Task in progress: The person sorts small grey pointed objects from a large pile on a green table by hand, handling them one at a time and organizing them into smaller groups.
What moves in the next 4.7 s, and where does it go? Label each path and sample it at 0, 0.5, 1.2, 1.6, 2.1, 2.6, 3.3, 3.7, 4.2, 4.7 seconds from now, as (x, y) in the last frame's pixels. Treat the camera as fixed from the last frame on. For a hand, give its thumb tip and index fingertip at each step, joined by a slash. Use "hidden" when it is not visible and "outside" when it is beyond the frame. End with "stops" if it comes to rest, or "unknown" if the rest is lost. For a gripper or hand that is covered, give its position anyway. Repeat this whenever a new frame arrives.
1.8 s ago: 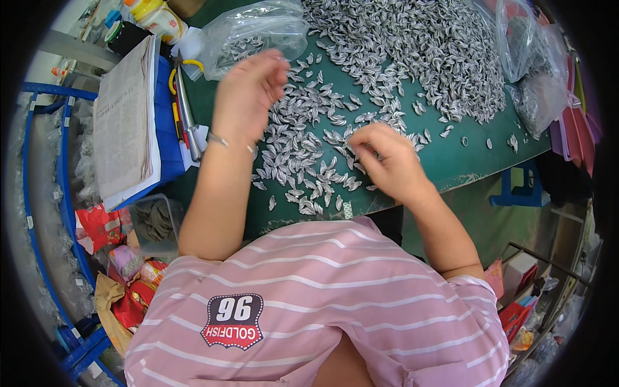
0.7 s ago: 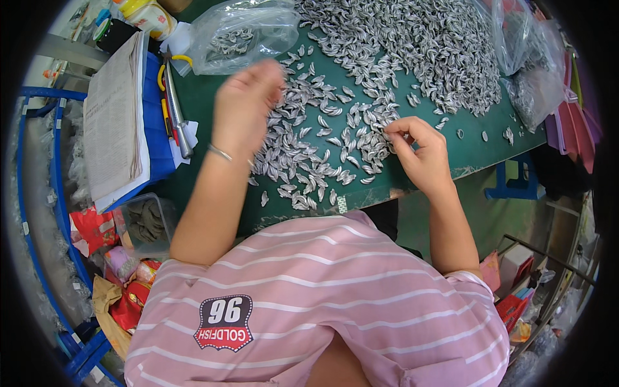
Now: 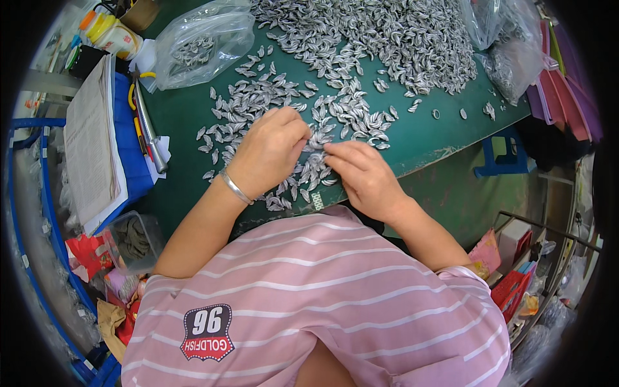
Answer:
left hand: (302, 146)/(309, 135) (303, 139)/(313, 123) (306, 136)/(314, 122) (314, 111)/(319, 97) (300, 168)/(304, 136) (291, 160)/(297, 122) (263, 216)/(240, 165) (318, 181)/(320, 166) (331, 150)/(336, 143) (338, 136)/(343, 121)
right hand: (348, 167)/(336, 151) (326, 172)/(318, 149) (342, 142)/(339, 122) (335, 110)/(329, 94) (357, 141)/(352, 119) (316, 164)/(304, 127) (366, 153)/(366, 139) (351, 160)/(348, 150) (361, 151)/(360, 140) (370, 135)/(370, 129)

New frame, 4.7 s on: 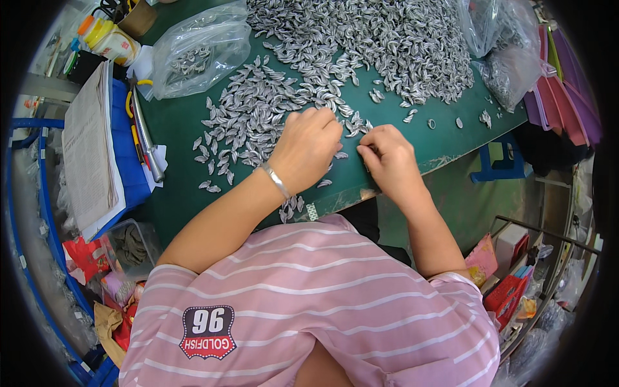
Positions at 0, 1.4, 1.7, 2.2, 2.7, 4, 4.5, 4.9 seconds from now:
few small grey leaf-shaped pieces: hidden hidden hidden hidden hidden (280, 151) (241, 171) hidden
left hand: (334, 147)/(338, 131) (187, 68)/(199, 57) (300, 147)/(304, 140) (312, 162)/(315, 154) (304, 149)/(304, 149) (276, 129)/(291, 137) (238, 150)/(252, 141) (285, 214)/(275, 203)
right hand: (365, 146)/(365, 140) (376, 138)/(372, 132) (359, 154)/(359, 147) (340, 160)/(340, 145) (328, 158)/(324, 151) (371, 118)/(362, 118) (360, 157)/(352, 147) (317, 194)/(311, 176)

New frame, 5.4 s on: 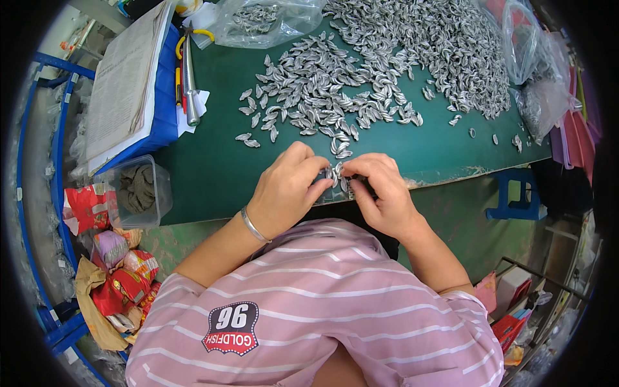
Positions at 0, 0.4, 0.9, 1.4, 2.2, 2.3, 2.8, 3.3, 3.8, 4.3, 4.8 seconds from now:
handful of small grey leaf-shaped pieces: (335, 177) (337, 182) (330, 159) stops
small grey leaf-shaped piece: hidden hidden hidden hidden hidden hidden (335, 130) (374, 84) hidden hidden hidden
left hand: (326, 183)/(324, 164) (331, 201)/(334, 178) (341, 205)/(339, 163) (335, 200)/(335, 160) (338, 189)/(328, 148) (338, 191)/(329, 149) unknown
right hand: (356, 183)/(347, 169) (350, 190)/(347, 173) (357, 166)/(350, 148) (356, 161)/(349, 141) (351, 146)/(344, 119) (346, 138)/(339, 113) (343, 139)/(347, 119) (377, 88)/(370, 75) outside (369, 164)/(358, 155) (364, 153)/(354, 139)

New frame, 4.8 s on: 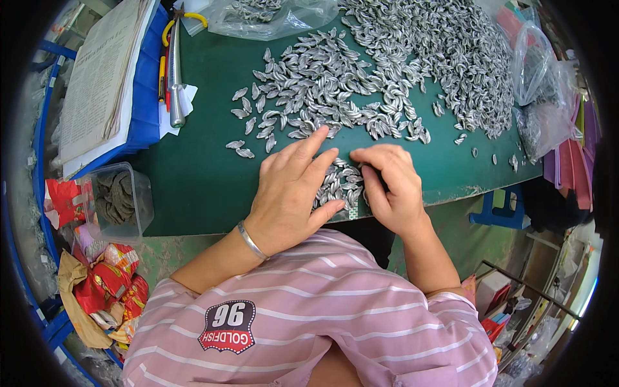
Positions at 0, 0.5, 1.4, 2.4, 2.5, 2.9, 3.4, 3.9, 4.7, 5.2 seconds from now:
handful of small grey leaf-shaped pieces: (340, 184) (340, 184) (340, 184) (413, 114) (468, 96) (530, 74) hidden hidden hidden hidden
clear plastic bag of grey pieces: (534, 64) (534, 64) (534, 64) (534, 64) (534, 64) (534, 64) (537, 75) (531, 51) stops
left hand: (337, 203)/(335, 155) (330, 200)/(328, 160) (318, 183)/(310, 131) (280, 180)/(279, 165) (280, 181)/(279, 169) (274, 185)/(276, 179) (278, 186)/(279, 182) (266, 166)/(270, 154) (297, 196)/(304, 175) (292, 187)/(303, 157)
right hand: (368, 168)/(359, 154) (363, 145)/(351, 117) (359, 151)/(340, 126) (388, 81)/(380, 93) (463, 60)/(454, 70) (537, 63)/(531, 64) (509, 85)/(511, 81) (475, 52)/(474, 37) (354, 178)/(342, 154) (337, 190)/(325, 170)

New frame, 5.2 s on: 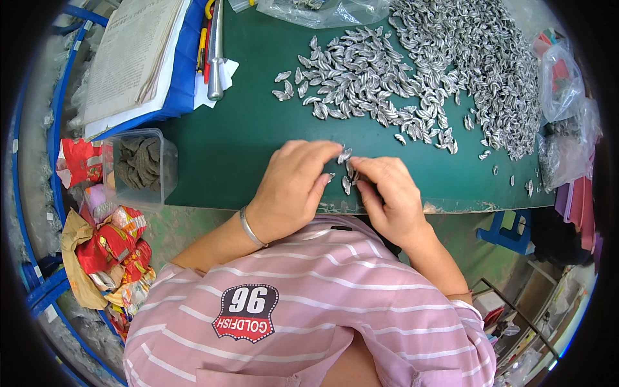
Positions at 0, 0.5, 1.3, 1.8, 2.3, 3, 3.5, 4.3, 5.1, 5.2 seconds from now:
left hand: (321, 174)/(337, 148) (304, 143)/(317, 100) (326, 126)/(346, 94) (336, 136)/(354, 105) (341, 131)/(356, 104) (339, 131)/(365, 116) (336, 142)/(366, 140) (341, 141)/(355, 140) (369, 152)/(372, 142) (368, 148)/(369, 138)
right hand: (363, 183)/(356, 163) (372, 146)/(360, 112) (379, 146)/(366, 119) (367, 121)/(370, 91) (389, 126)/(395, 102) (391, 144)/(382, 119) (427, 149)/(427, 133) (409, 152)/(415, 144) (379, 151)/(403, 128) (378, 153)/(403, 128)

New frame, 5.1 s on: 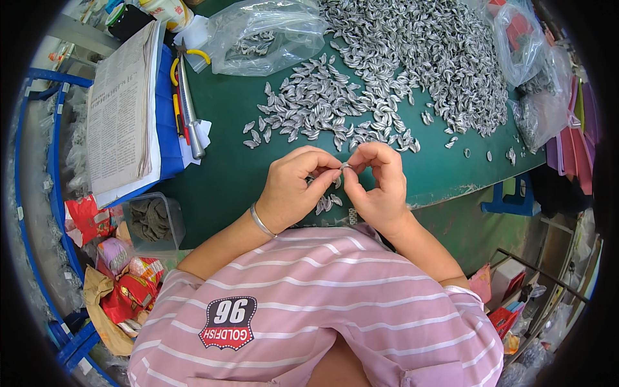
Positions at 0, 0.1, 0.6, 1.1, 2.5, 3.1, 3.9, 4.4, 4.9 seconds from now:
left hand: (334, 173)/(335, 164) (333, 170)/(332, 161) (328, 163)/(327, 162) (308, 155)/(309, 150) (316, 178)/(317, 156) (326, 164)/(328, 158) (329, 153)/(336, 144) (324, 148)/(340, 136) (321, 152)/(342, 135)
right hand: (344, 170)/(357, 147) (342, 172)/(357, 147) (336, 167)/(335, 156) outside (362, 169)/(348, 151) (366, 159)/(363, 150) (362, 170)/(354, 153) (364, 158)/(355, 137) (378, 149)/(370, 123)

